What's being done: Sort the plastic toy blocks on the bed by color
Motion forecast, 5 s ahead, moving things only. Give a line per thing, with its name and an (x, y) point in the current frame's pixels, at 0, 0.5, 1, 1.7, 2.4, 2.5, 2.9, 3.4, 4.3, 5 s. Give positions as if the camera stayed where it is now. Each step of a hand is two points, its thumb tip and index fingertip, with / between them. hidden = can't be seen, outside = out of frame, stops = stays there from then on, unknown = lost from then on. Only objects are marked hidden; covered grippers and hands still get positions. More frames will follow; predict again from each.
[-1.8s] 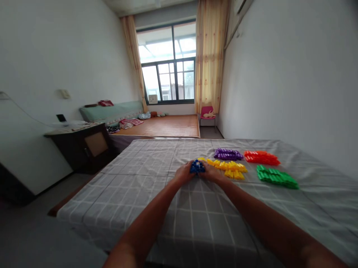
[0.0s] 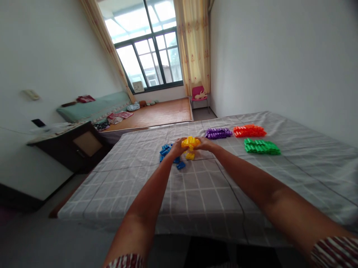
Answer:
bunch of yellow blocks: (190, 144) (179, 147) (179, 147) (179, 147) (179, 147) (179, 147) (179, 147) (179, 147) hidden hidden
bunch of green blocks: (262, 147) (262, 147) (262, 147) (228, 149) (190, 150) (190, 150) (190, 150) (190, 150) hidden hidden
bunch of purple blocks: (219, 133) (219, 133) (219, 133) (219, 133) (219, 133) (219, 133) (219, 133) (221, 130) (182, 141) (182, 141)
bunch of orange blocks: (249, 132) (249, 132) (249, 132) (249, 132) (249, 132) (249, 132) (249, 132) (242, 130) (191, 147) (191, 147)
left hand: (187, 148)/(187, 139) (170, 147)/(170, 142) (206, 149)/(207, 142) (226, 160)/(226, 142) (170, 151)/(172, 143) (170, 151)/(172, 143) (202, 138)/(199, 129) (216, 141)/(217, 128) (170, 145)/(171, 138) (215, 163)/(218, 157)
right hand: (193, 150)/(192, 141) (193, 131)/(192, 131) (270, 151)/(263, 136) (232, 155)/(224, 146) (201, 127)/(198, 125) (206, 125)/(204, 123) (255, 133)/(253, 119) unknown

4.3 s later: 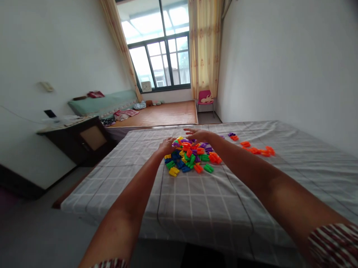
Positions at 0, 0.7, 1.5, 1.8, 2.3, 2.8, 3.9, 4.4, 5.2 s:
left hand: (176, 147)/(177, 139) (221, 168)/(225, 163) (175, 157)/(179, 154) (203, 165)/(209, 163) (195, 162)/(196, 161) (220, 193)/(225, 181) (163, 138)/(166, 138) unknown
right hand: (186, 138)/(183, 130) (240, 145)/(242, 144) (194, 135)/(193, 133) (232, 158)/(234, 155) (224, 130)/(225, 129) (205, 137)/(202, 136) (228, 139)/(227, 136) (215, 138)/(218, 134) (217, 140)/(219, 136)

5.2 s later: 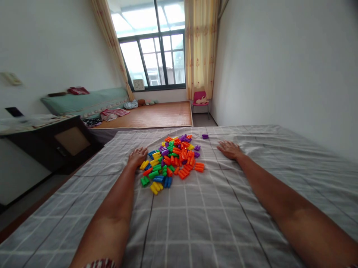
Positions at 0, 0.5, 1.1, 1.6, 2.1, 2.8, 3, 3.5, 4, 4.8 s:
left hand: (146, 153)/(147, 148) (196, 206)/(205, 195) (203, 178)/(203, 173) (165, 153)/(164, 150) (154, 153)/(157, 153) (139, 159)/(139, 155) (138, 158)/(140, 155) (222, 174)/(226, 169) (197, 160)/(198, 157) (182, 158)/(181, 148)
right hand: (218, 147)/(219, 142) (231, 181)/(224, 169) (201, 139)/(202, 135) (176, 140)/(178, 141) (199, 150)/(197, 147) (199, 152)/(200, 149) (209, 154)/(207, 150) (230, 160)/(230, 157) (232, 162)/(230, 158) (233, 163)/(231, 158)

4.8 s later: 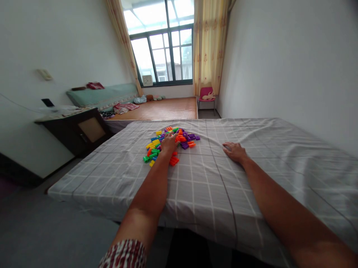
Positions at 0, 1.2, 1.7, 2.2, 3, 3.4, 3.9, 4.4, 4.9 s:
orange block: hidden hidden hidden hidden hidden hidden (191, 139) (223, 134) (222, 132)
left hand: (179, 141)/(178, 134) (171, 137)/(167, 135) (194, 147)/(196, 142) (175, 139)/(174, 137) (195, 149)/(197, 145) (212, 161)/(215, 158) (208, 161)/(213, 159) stops
right hand: (224, 148)/(223, 145) (224, 149)/(223, 146) (225, 149)/(223, 146) (224, 149)/(223, 146) (224, 149)/(223, 146) (215, 145)/(213, 144) (193, 142)/(190, 138) (224, 134)/(225, 132) (224, 137)/(221, 133)

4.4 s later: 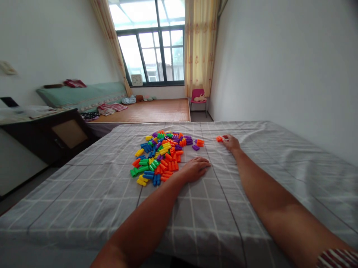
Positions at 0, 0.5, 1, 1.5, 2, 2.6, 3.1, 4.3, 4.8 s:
orange block: (200, 142) (200, 142) (201, 142) (223, 143) (227, 138) (227, 137) hidden hidden (223, 136)
orange block: hidden hidden hidden hidden hidden hidden hidden (218, 143) (235, 140)
right hand: (221, 139)/(221, 137) (221, 142)/(218, 138) (201, 145)/(197, 138) (223, 139)/(223, 136) (231, 139)/(229, 135) (232, 140)/(228, 136) (221, 137)/(218, 133) (218, 138)/(217, 138) (233, 142)/(231, 139)

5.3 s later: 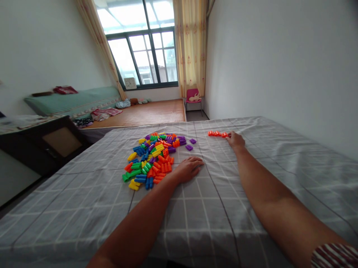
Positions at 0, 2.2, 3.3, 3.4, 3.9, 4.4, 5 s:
orange block: hidden (182, 154) (185, 148) (186, 146) (202, 131) (202, 132) (200, 134)
left hand: (200, 169)/(206, 165) (152, 147)/(153, 149) (138, 150)/(140, 153) stops
right hand: (227, 138)/(228, 135) (185, 157)/(186, 154) (187, 151)/(188, 149) (189, 147)/(189, 147) (202, 132)/(205, 130) (191, 136)/(190, 133) (181, 147)/(177, 146)

